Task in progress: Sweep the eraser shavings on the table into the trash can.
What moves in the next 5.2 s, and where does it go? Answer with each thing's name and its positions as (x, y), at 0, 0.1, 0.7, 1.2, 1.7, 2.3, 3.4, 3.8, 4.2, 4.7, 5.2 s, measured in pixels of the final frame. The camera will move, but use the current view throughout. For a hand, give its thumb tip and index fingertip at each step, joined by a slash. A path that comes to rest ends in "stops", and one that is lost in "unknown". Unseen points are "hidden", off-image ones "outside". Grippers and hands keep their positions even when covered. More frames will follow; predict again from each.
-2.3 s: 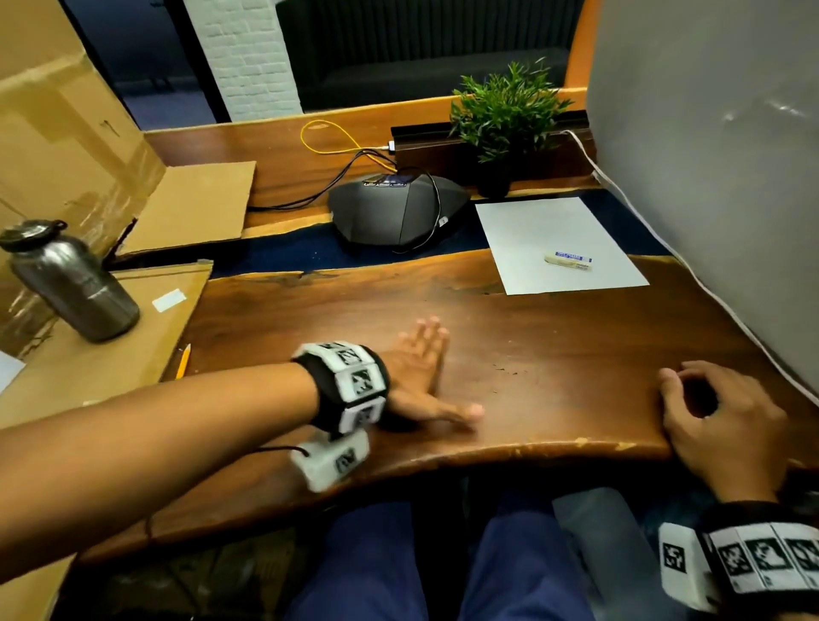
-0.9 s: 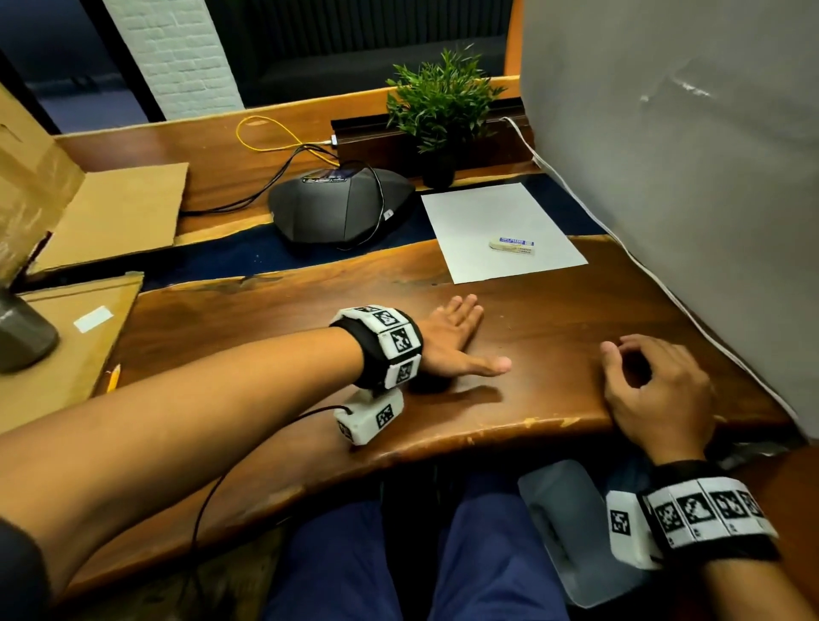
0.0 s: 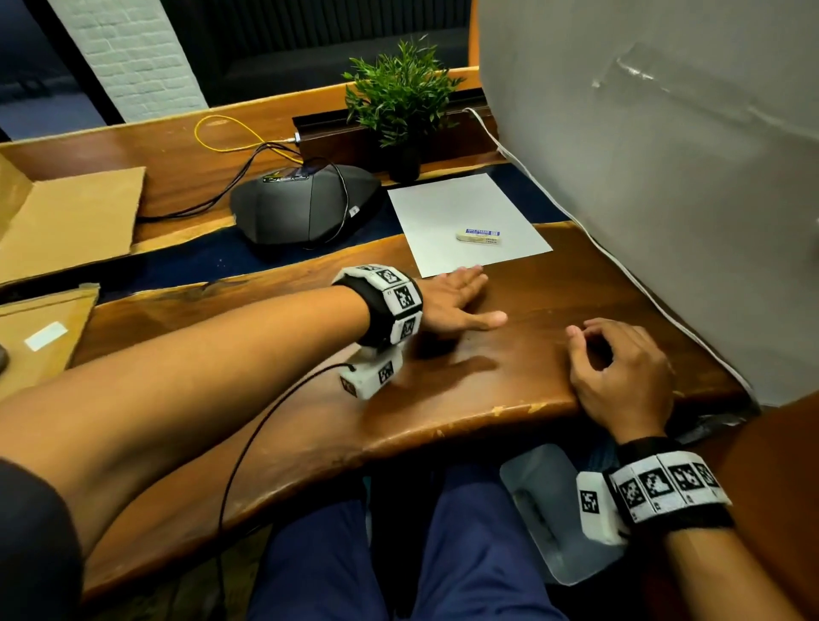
white plastic trash can: (553, 512) (553, 512) (553, 512) (553, 512) (553, 512) (553, 512) (553, 512) (553, 512) (554, 506) (547, 504) (511, 512)
left hand: (500, 323)/(484, 277) (495, 336)/(475, 282) (384, 394)/(346, 329) (548, 402)/(484, 335) (477, 422)/(398, 343) (390, 337)/(335, 298) (571, 436)/(486, 345) (467, 439)/(424, 360) (469, 434)/(418, 364) (467, 437)/(419, 367) (461, 428)/(415, 385)
right hand: (576, 332)/(581, 342) (583, 329)/(583, 340) (590, 327)/(584, 334) (592, 326)/(588, 338) (591, 324)/(588, 339) (591, 325)/(588, 340) (585, 325)/(587, 343) (483, 491)/(517, 507) (521, 523)/(536, 501) (522, 528)/(525, 518) (514, 541)/(510, 521)

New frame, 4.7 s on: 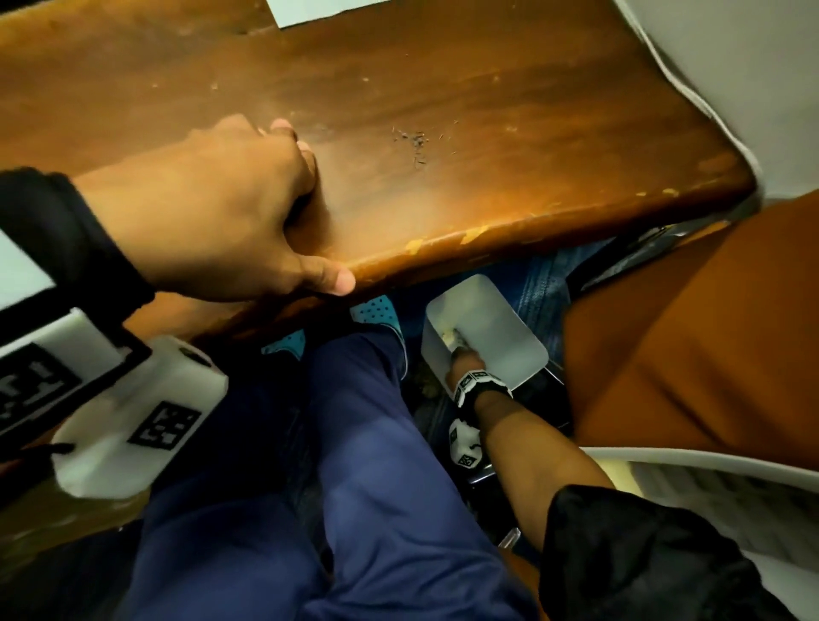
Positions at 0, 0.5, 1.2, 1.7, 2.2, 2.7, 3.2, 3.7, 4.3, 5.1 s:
white plastic trash can: (482, 338) (444, 369) (464, 429) (476, 437) (487, 460) (492, 466) (504, 470) (505, 466) (509, 485) (496, 456)
dark eraser shavings: (416, 142) (416, 142) (421, 143) (450, 190) hidden hidden hidden hidden hidden hidden
left hand: (365, 293)/(294, 193) (360, 280)/(280, 219) (419, 262)/(409, 97) (465, 300)/(475, 94) (491, 320)/(509, 148) (516, 341)/(550, 227) (538, 321)/(522, 299) (493, 274)/(493, 150) (519, 288)/(528, 275) (387, 251)/(345, 91)
right hand: (458, 364)/(461, 353) (449, 385)/(444, 365) (519, 386)/(495, 387) (529, 367)/(504, 363) (544, 373)/(517, 371) (530, 375)/(517, 371) (544, 378)/(521, 353) (544, 378)/(511, 353) (534, 388)/(503, 348) (536, 388)/(503, 376)

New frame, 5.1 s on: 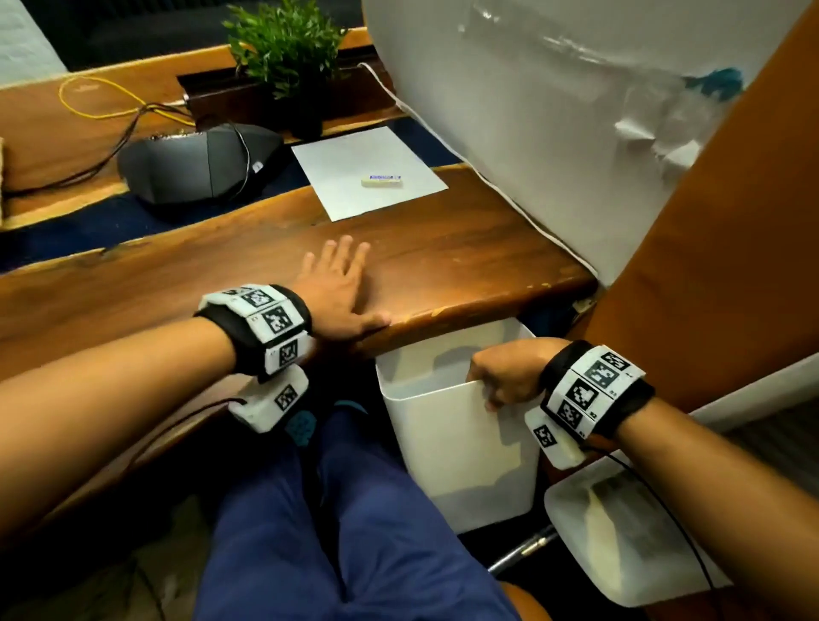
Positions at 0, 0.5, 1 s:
left hand: (391, 321)/(368, 247) (402, 371)/(410, 293) (331, 371)/(353, 301)
right hand: (491, 405)/(471, 403) (480, 423)/(469, 431) (456, 466)/(443, 454)

